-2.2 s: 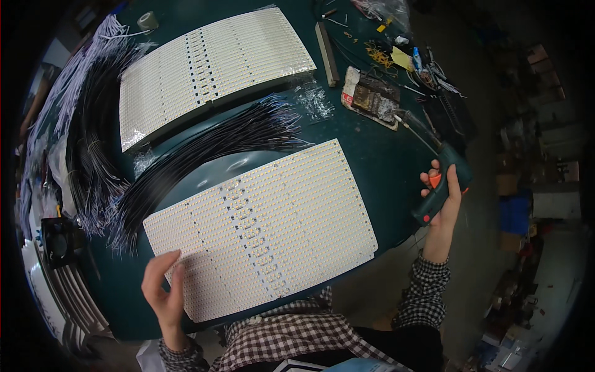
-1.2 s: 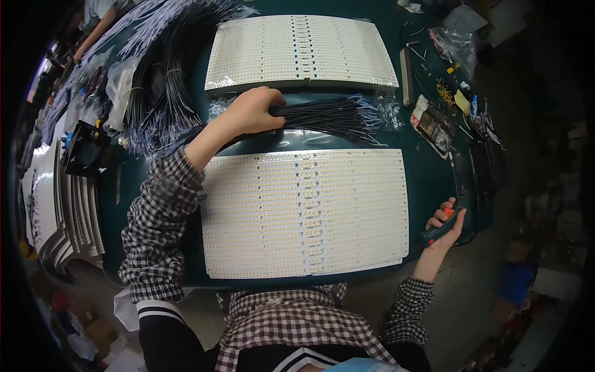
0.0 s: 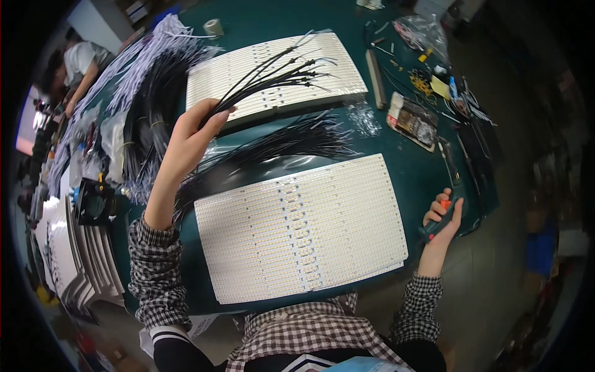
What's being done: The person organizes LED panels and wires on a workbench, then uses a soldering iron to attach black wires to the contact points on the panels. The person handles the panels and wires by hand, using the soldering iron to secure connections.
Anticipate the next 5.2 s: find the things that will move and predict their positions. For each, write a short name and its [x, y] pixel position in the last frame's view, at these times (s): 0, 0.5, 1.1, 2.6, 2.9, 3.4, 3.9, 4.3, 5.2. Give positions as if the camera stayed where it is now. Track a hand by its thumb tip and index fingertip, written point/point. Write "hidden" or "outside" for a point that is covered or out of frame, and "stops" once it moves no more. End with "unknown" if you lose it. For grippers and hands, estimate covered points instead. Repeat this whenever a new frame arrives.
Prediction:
green soldering gun: [458, 193] [460, 181] [466, 178] [461, 186] [462, 187] [464, 184] [452, 186] [445, 195] [457, 186]
small bunch of black wires: [212, 113] [234, 98] [258, 128] [268, 236] [266, 233] [271, 228] [263, 224] [252, 228] [256, 221]
left hand: [227, 114]/[232, 111] [234, 103]/[230, 95] [268, 132]/[263, 125] [275, 251]/[272, 259] [268, 247]/[270, 227] [273, 237]/[275, 221] [271, 236]/[273, 220] [260, 239]/[260, 229] [264, 237]/[265, 222]
right hand: [461, 199]/[448, 190] [461, 196]/[451, 188] [462, 191]/[452, 184] [464, 196]/[452, 186] [464, 195]/[453, 186] [464, 195]/[453, 186] [456, 192]/[446, 185] [448, 196]/[435, 191] [461, 190]/[446, 184]

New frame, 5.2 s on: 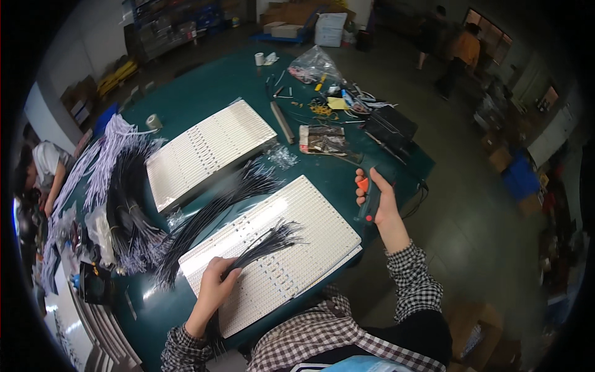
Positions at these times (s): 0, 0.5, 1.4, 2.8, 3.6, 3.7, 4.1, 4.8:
green soldering gun: [370, 167] [335, 95] [367, 167] [373, 176] [372, 175] [372, 174] [367, 173] [323, 63]
small bunch of black wires: [231, 267] [224, 278] [232, 277] [236, 271] stops
single black wire: hidden hidden [228, 274] [207, 282] [205, 287] [204, 286] [204, 283] [200, 284]
left hand: [238, 271]/[235, 261] [227, 276]/[227, 272] [228, 274]/[229, 271] [209, 285]/[206, 280] [202, 293]/[200, 288] [203, 292]/[201, 287] [203, 288]/[200, 287] [198, 290]/[196, 289]
right hand: [374, 168]/[361, 172] [348, 97]/[331, 107] [375, 169]/[359, 171] [379, 175]/[366, 177] [378, 177]/[365, 179] [378, 177]/[364, 179] [374, 174]/[359, 177] [318, 83]/[307, 91]

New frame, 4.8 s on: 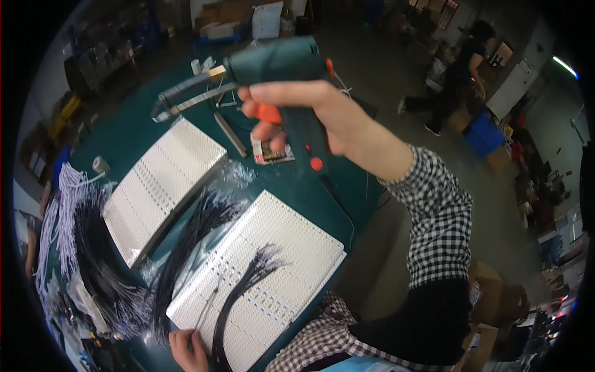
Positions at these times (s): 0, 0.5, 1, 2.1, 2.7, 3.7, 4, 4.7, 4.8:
green soldering gun: [265, 67] [288, 180] [305, 198] [282, 210] [294, 215] [291, 220] [287, 229] stops
single black wire: [195, 330] [187, 324] [191, 327] [180, 304] [184, 299] stops
left hand: [196, 336]/[193, 336] [198, 327]/[190, 319] [215, 296]/[208, 293] [206, 270]/[203, 268] [212, 267]/[209, 265] stops
right hand: [262, 97]/[251, 106] [296, 184]/[280, 193] [315, 209]/[301, 211] [292, 227]/[280, 223] [302, 230]/[293, 226] [296, 239]/[290, 229] [290, 249]/[288, 238] [288, 255]/[287, 243] [288, 255]/[287, 243]

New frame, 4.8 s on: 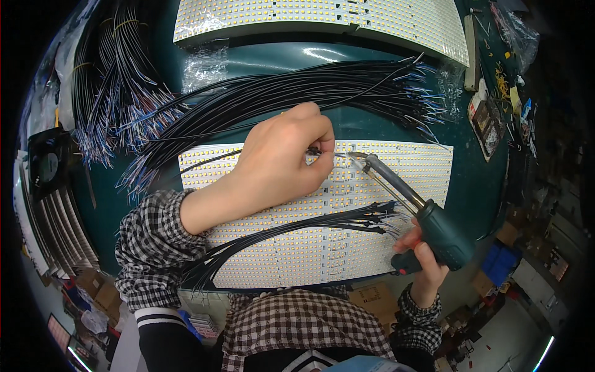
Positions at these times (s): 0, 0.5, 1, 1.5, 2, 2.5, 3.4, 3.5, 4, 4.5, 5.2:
green soldering gun: [433, 218] [433, 216] [431, 215] [433, 216] [440, 217] [445, 211] [450, 211] [450, 211] [440, 216] [436, 216] [421, 218]
right hand: [418, 245]/[416, 216] [418, 244]/[415, 215] [417, 244]/[415, 215] [418, 243]/[415, 215] [425, 243]/[421, 215] [434, 239]/[426, 214] [440, 235]/[430, 208] [441, 235]/[430, 208] [431, 242]/[423, 213] [422, 244]/[418, 214] [401, 239]/[407, 228]

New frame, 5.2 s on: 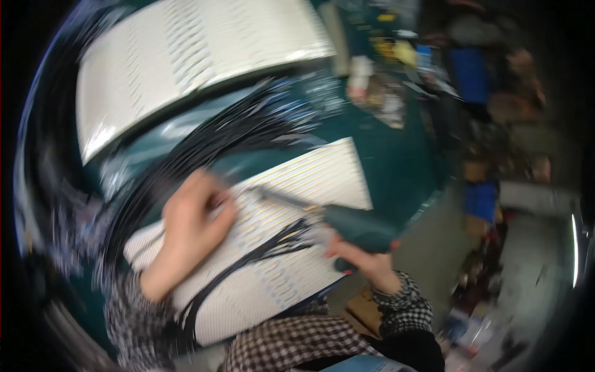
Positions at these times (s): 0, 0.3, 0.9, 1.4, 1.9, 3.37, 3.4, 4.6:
green soldering gun: [342, 219] [333, 217] [348, 216] [346, 215] [347, 215] [352, 213] [352, 213] [390, 215]
single black wire: [155, 240] [152, 237] [164, 233] [165, 233] [166, 234] [167, 234] [167, 234] [152, 236]
left hand: [226, 201]/[220, 198] [226, 200]/[221, 199] [230, 203]/[224, 200] [231, 203]/[223, 200] [228, 203]/[223, 200] [228, 203]/[223, 200] [228, 203]/[223, 200] [233, 274]/[227, 269]
right hand: [331, 248]/[333, 234] [336, 248]/[335, 229] [345, 244]/[336, 219] [343, 244]/[334, 219] [343, 245]/[335, 219] [348, 244]/[339, 219] [348, 244]/[339, 219] [388, 241]/[371, 216]

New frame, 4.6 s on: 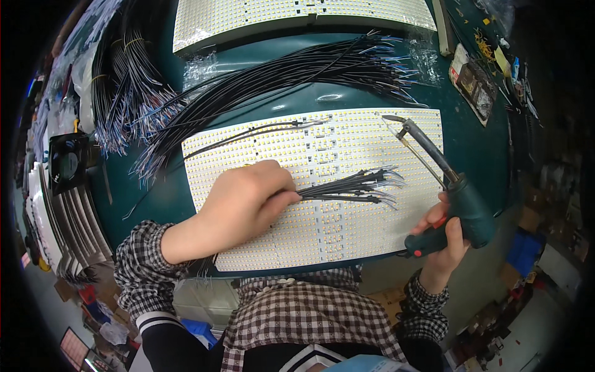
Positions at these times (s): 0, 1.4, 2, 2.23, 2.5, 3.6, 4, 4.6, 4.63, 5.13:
green soldering gun: [462, 195] [472, 186] [468, 175] [474, 181] [479, 186] [464, 176] [460, 177] [444, 186] [443, 187] [431, 196]
small bunch of black wires: [290, 198] [282, 218] stops
single black wire: hidden [245, 168] [234, 189] [231, 196] [207, 180] [211, 168] [212, 162] [217, 155] stops
single black wire: hidden [249, 193] [265, 193] [271, 193] [278, 193] stops
left hand: [290, 200]/[287, 193] [249, 174]/[249, 164] [326, 178]/[325, 165] [317, 190]/[331, 171] [286, 163]/[302, 147] [306, 138]/[299, 134] [311, 135]/[304, 129] [312, 143]/[308, 136] stops
right hand: [454, 220]/[443, 192] [466, 210]/[450, 183] [465, 197]/[448, 175] [471, 201]/[450, 178] [476, 210]/[457, 182] [464, 202]/[442, 177] [459, 204]/[440, 178] [438, 216]/[427, 187] [436, 217]/[425, 188] [419, 227]/[414, 197]

